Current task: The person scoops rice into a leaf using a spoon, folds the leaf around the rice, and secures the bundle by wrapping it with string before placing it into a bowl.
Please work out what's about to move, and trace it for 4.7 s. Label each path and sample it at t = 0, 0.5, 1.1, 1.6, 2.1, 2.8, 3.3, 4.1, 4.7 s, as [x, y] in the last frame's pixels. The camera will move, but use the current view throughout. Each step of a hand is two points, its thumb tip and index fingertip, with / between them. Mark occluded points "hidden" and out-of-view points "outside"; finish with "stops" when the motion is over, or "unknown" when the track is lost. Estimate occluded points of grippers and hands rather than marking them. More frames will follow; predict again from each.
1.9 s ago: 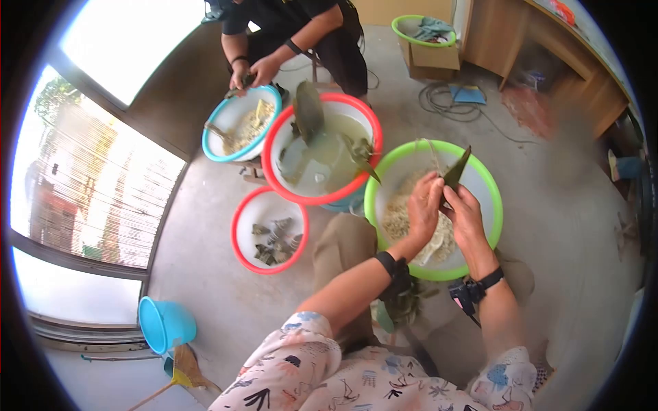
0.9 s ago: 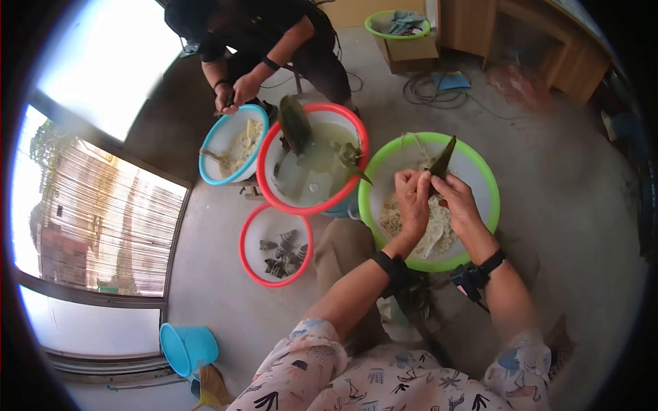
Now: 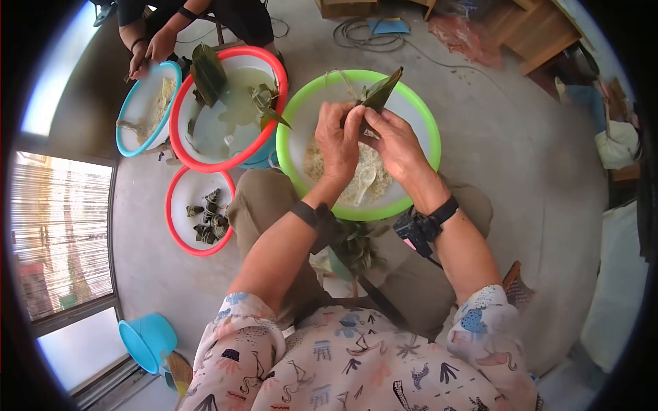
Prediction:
green leaf rice bundle: [373, 101] [375, 102] [378, 101] [378, 103] [383, 105] [386, 114] [366, 115] [359, 125] [356, 126]
left hand: [358, 109]/[354, 111] [358, 107]/[352, 110] [362, 107]/[352, 97] [364, 110]/[362, 107] [368, 108]/[359, 114] [373, 114]/[364, 120] [347, 106]/[358, 117] [345, 104]/[359, 114] [339, 106]/[353, 115]
right hand: [369, 111]/[359, 108] [370, 109]/[359, 108] [371, 109]/[361, 106] [373, 112]/[364, 109] [379, 107]/[367, 103] [384, 111]/[377, 111] [400, 103]/[397, 87] [377, 120]/[376, 117] [369, 135]/[370, 133]

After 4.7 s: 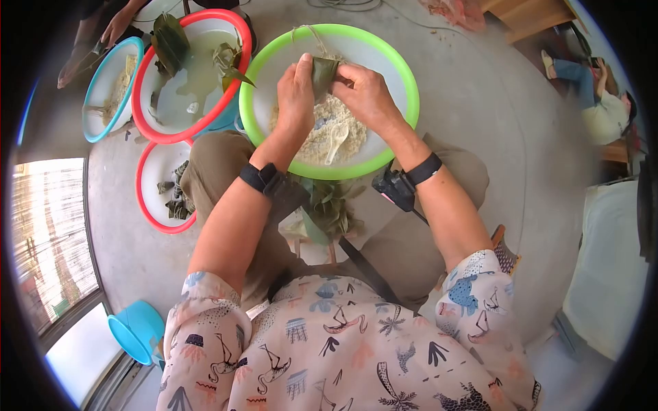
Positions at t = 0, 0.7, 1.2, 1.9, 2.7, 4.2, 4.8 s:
green leaf rice bundle: [322, 76] [325, 78] [319, 77] [291, 77] [266, 71] [310, 74] [289, 70]
piece of pale string: hidden hidden hidden hidden hidden [327, 83] [369, 60]
left hand: [302, 56]/[319, 66] [306, 58]/[315, 70] [303, 58]/[321, 71] [269, 58]/[296, 69] [240, 52]/[272, 61] [290, 51]/[317, 65] [265, 52]/[291, 61]
right hand: [336, 84]/[337, 82] [323, 82]/[324, 89] [327, 77]/[327, 72] [357, 95]/[360, 92] [349, 68]/[348, 70] [328, 67]/[325, 70] [395, 47]/[390, 50]

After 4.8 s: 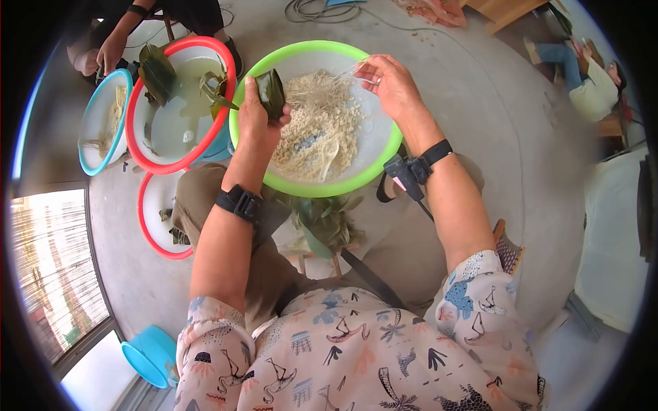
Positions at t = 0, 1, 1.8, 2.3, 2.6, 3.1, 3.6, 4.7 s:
green leaf rice bundle: [271, 94] [264, 106] [276, 119] [297, 111] [315, 102] [304, 83] [287, 85] [306, 87]
piece of pale string: [347, 74] [307, 127] hidden hidden hidden [323, 95] [326, 86] [313, 87]
left hand: [246, 78]/[272, 84] [239, 92]/[264, 96] [264, 90]/[284, 109] [289, 80]/[302, 104] [313, 68]/[325, 88] [303, 55]/[314, 76] [280, 60]/[295, 77] [290, 66]/[307, 74]
right hand: [371, 58]/[367, 61] [307, 117]/[311, 122] [388, 83]/[384, 87] [374, 90]/[372, 78] [343, 101]/[336, 84] [331, 93]/[326, 93] [341, 91]/[340, 94] [324, 87]/[325, 93]

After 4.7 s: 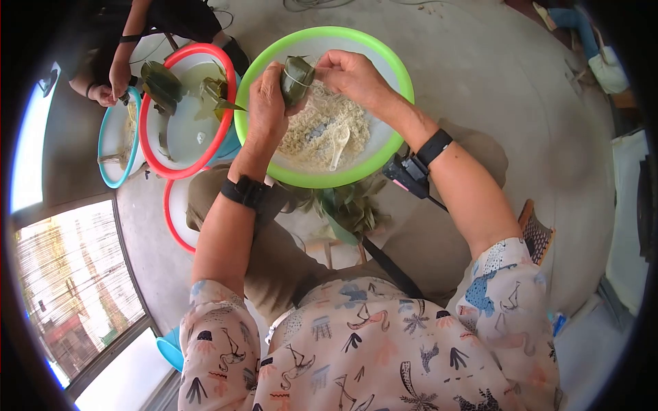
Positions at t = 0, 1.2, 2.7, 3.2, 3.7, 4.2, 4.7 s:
green leaf rice bundle: [296, 80] [300, 78] [318, 105] [297, 91] [289, 82] [303, 76] [323, 103]
piece of pale string: [302, 79] [296, 64] [323, 100] [300, 87] [290, 77] [310, 65] [333, 98]
left hand: [275, 62]/[295, 67] [279, 59]/[298, 69] [314, 82]/[307, 90] [277, 68]/[296, 82] [263, 66]/[282, 80] [296, 76]/[305, 73] [323, 112]/[321, 91]
right hand: [313, 78]/[317, 83] [321, 63]/[307, 59] [323, 81]/[325, 81] [308, 78]/[311, 87] [297, 92]/[308, 95] [322, 74]/[326, 88] [331, 84]/[335, 83]

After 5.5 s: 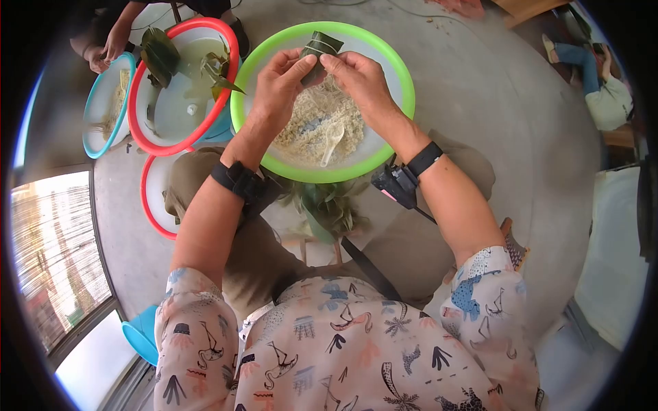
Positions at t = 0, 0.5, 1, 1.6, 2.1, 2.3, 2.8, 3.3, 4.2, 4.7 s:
green leaf rice bundle: [319, 54] [308, 58] [345, 104] [312, 58] [325, 101] [345, 113] [304, 71] [336, 109] [290, 69] [307, 86]
piece of pale string: [321, 48] [314, 55] [349, 101] [314, 55] [330, 99] [342, 108] [307, 70] [335, 105] [298, 72] [317, 85]
left hand: [308, 58]/[312, 52] [302, 68]/[297, 55] [332, 110]/[341, 91] [297, 72]/[298, 62] [309, 106]/[319, 89] [325, 115]/[333, 95] [293, 82]/[289, 71] [315, 117]/[325, 98] [286, 81]/[283, 59] [292, 94]/[303, 73]
right hand: [327, 60]/[327, 73] [327, 81]/[331, 88] [349, 74]/[351, 75] [323, 82]/[328, 90] [336, 87]/[338, 90] [339, 81]/[341, 83] [320, 92]/[322, 100] [337, 82]/[338, 87] [335, 86]/[335, 94] [338, 77]/[337, 82]

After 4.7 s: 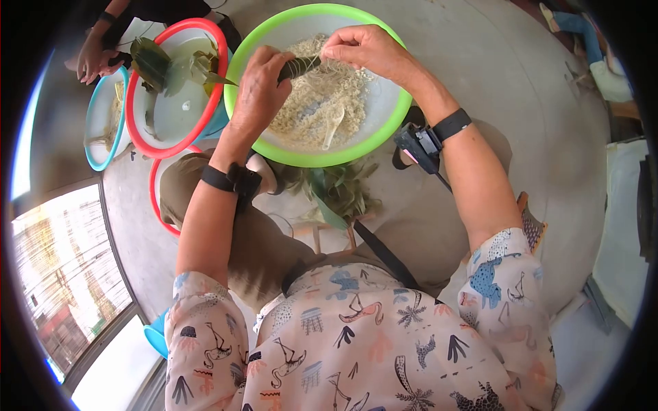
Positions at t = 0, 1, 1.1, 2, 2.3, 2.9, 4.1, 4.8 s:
green leaf rice bundle: [296, 68] [288, 86] [292, 98] [307, 155] [312, 163] [315, 168] [334, 164] [330, 159]
piece of pale string: [305, 65] [293, 87] [296, 100] [310, 152] [312, 159] [305, 160] [323, 153] [319, 147]
left hand: [282, 78]/[290, 56] [286, 102]/[274, 79] [294, 116]/[280, 91] [316, 162]/[299, 145] [323, 166]/[307, 150] [297, 162]/[293, 157] [322, 159]/[327, 133] [313, 148]/[313, 138]
right hand: [325, 54]/[326, 59] [324, 97]/[326, 105] [320, 105]/[320, 113] [327, 149]/[320, 154] [313, 156]/[312, 159] [305, 165]/[306, 159] [326, 153]/[324, 149] [331, 145]/[326, 143]

